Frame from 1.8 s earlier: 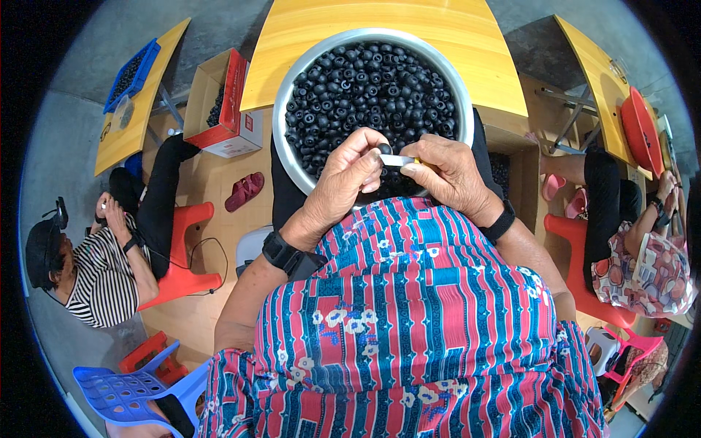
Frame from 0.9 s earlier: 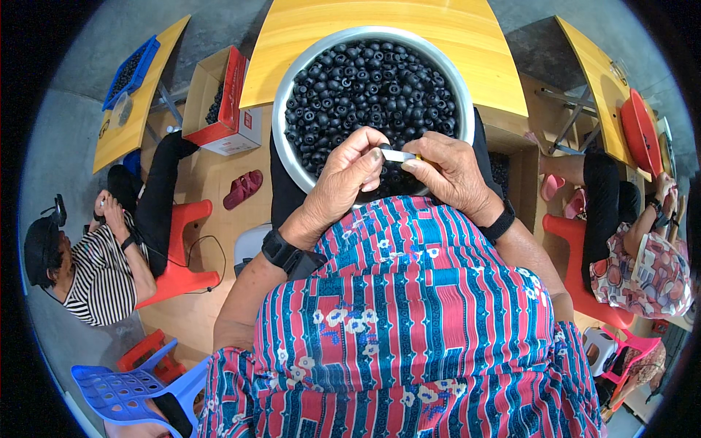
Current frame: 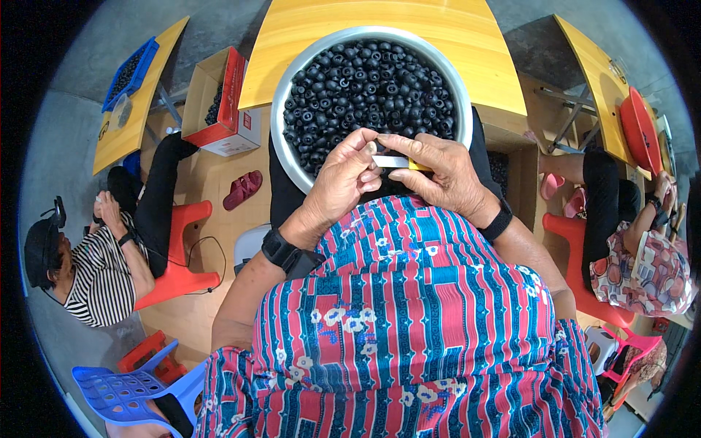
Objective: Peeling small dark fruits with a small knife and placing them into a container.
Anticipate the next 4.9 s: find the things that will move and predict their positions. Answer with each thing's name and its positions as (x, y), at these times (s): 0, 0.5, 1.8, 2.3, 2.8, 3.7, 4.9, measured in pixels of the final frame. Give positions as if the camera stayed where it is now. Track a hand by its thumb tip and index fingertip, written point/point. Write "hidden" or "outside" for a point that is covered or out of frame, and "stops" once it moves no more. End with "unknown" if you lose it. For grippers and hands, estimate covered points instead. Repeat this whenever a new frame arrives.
small yellow-handled knife: (402, 163) (402, 161) (411, 151) (401, 159) (402, 159) (403, 135) (398, 164)
small dark fruit: hidden hidden (393, 154) (379, 148) (381, 150) (383, 156) (380, 151)
left hand: (369, 145)/(382, 143) (372, 145)/(388, 143) (384, 148)/(401, 158) (367, 141)/(386, 150) (372, 144)/(388, 155) (374, 147)/(388, 158) (372, 144)/(386, 149)
right hand: (396, 178)/(385, 138) (396, 175)/(385, 138) (396, 167)/(394, 145) (400, 171)/(404, 158) (401, 170)/(407, 157) (406, 149)/(414, 144) (393, 178)/(384, 140)

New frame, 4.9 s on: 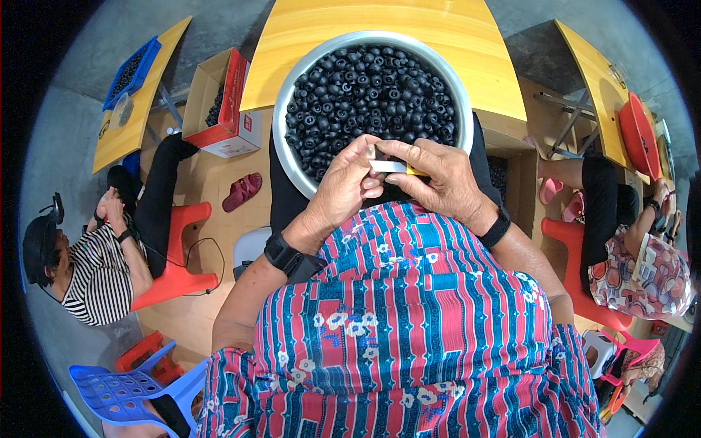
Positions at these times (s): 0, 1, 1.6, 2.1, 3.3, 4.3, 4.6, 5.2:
small yellow-handled knife: (399, 168) (435, 135) (432, 138) (419, 156) (404, 167) (408, 141) (414, 156) (408, 169)
small dark fruit: hidden hidden (394, 173) (397, 164) (382, 158) (385, 164) (389, 160) (392, 156)
left hand: (373, 148)/(386, 152) (388, 191)/(393, 176) (386, 180)/(391, 171) (392, 166)/(398, 163) (375, 153)/(389, 161) (377, 155)/(390, 170) (377, 154)/(393, 159) (381, 154)/(397, 158)
right hand: (393, 181)/(384, 144) (420, 143)/(418, 115) (419, 146)/(416, 121) (403, 167)/(396, 151) (402, 178)/(407, 166) (411, 153)/(415, 148) (400, 170)/(396, 150) (405, 169)/(399, 152)

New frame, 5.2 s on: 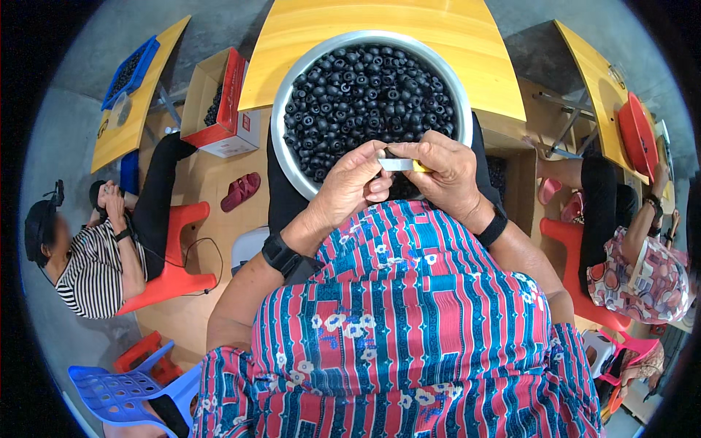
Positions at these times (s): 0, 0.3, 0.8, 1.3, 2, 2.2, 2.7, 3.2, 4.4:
small yellow-handled knife: (405, 165) (409, 167) (406, 163) (413, 150) (409, 152) (409, 154) (401, 160) (399, 162) (402, 130)
small dark fruit: hidden hidden hidden (390, 152) (391, 156) (391, 158) (379, 152) stops
left hand: (378, 151)/(394, 155) (381, 151)/(394, 157) (378, 152)/(396, 150) (378, 153)/(386, 150) (379, 153)/(392, 154) (382, 156)/(395, 154) (368, 147)/(383, 150) (366, 145)/(383, 152) (367, 145)/(378, 155)
right hand: (402, 166)/(396, 148) (405, 167)/(397, 148) (404, 165)/(394, 145) (397, 162)/(397, 142) (395, 168)/(389, 145) (393, 168)/(389, 147) (405, 166)/(405, 158) (399, 169)/(401, 158) (406, 142)/(410, 139)

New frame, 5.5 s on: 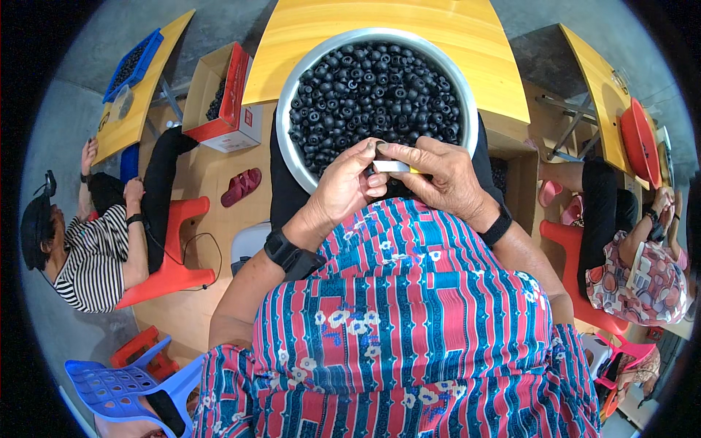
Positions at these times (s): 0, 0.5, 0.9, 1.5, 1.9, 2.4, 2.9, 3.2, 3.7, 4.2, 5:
small yellow-handled knife: (400, 166) (403, 161) (402, 156) (422, 127) (422, 126) (419, 131) (418, 151) (413, 156) (421, 147) (406, 161) (406, 157)
left hand: (370, 146)/(386, 149) (372, 142)/(387, 150) (373, 146)/(387, 152) (381, 164)/(389, 162) (374, 194)/(381, 181) (390, 169)/(392, 159) (396, 166)/(396, 159) (391, 159)/(396, 161) (382, 149)/(394, 156) stops
right hand: (400, 176)/(387, 149) (399, 174)/(404, 156) (400, 169)/(406, 155) (422, 140)/(423, 137) (424, 139)/(424, 137) (422, 143)/(422, 139) (406, 168)/(404, 147) (399, 174)/(396, 149) (402, 166)/(405, 144) (405, 172)/(409, 159) (404, 165)/(408, 155)

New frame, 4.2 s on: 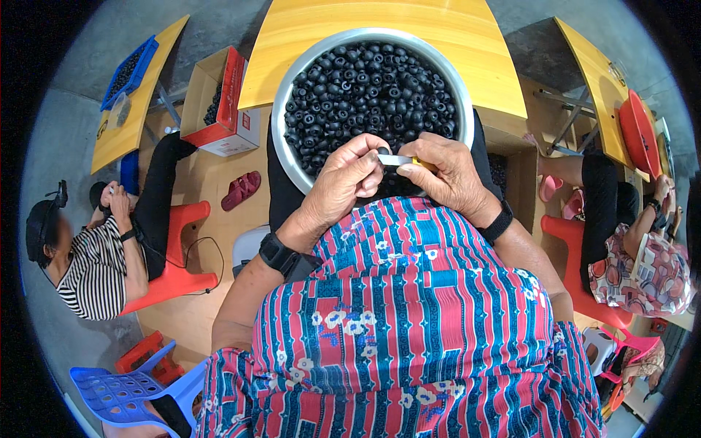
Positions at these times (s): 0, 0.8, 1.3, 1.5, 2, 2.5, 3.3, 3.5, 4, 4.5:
small yellow-handled knife: (403, 161) (403, 157) (417, 146) (403, 160) (399, 166) (412, 151) (405, 158) (409, 153) (399, 160) (397, 163)
left hand: (376, 150)/(389, 153) (374, 149)/(387, 152) (374, 148)/(384, 153) (370, 147)/(381, 145) (366, 143)/(381, 144) (375, 143)/(394, 159) (378, 144)/(397, 161) (379, 148)/(397, 167) (362, 143)/(380, 153) (365, 144)/(382, 156)
right hand: (402, 172)/(405, 159) (401, 165)/(405, 155) (407, 159)/(402, 137) (397, 173)/(386, 139) (397, 176)/(382, 142) (399, 165)/(394, 139) (390, 175)/(389, 152) (393, 171)/(392, 147) (400, 171)/(401, 160) (397, 173)/(401, 162)

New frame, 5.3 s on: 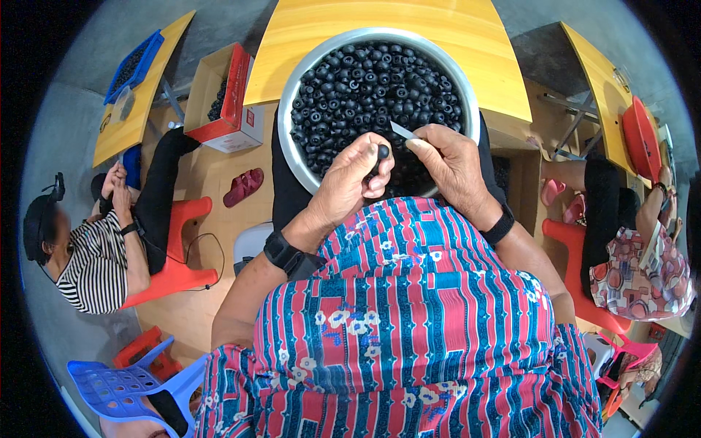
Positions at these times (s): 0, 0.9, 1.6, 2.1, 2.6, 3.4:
small yellow-handled knife: (407, 134) (398, 170) (426, 138) (431, 135) (431, 135) (421, 148)
left hand: (373, 143)/(386, 155) (368, 145)/(385, 151) (365, 133)/(375, 137) (380, 126)/(375, 112) (386, 132)/(379, 119) unknown
right hand: (411, 145)/(416, 143) (396, 180)/(383, 144) (413, 150)/(413, 121) (419, 146)/(417, 118) (421, 144)/(418, 119) (407, 162)/(404, 142)

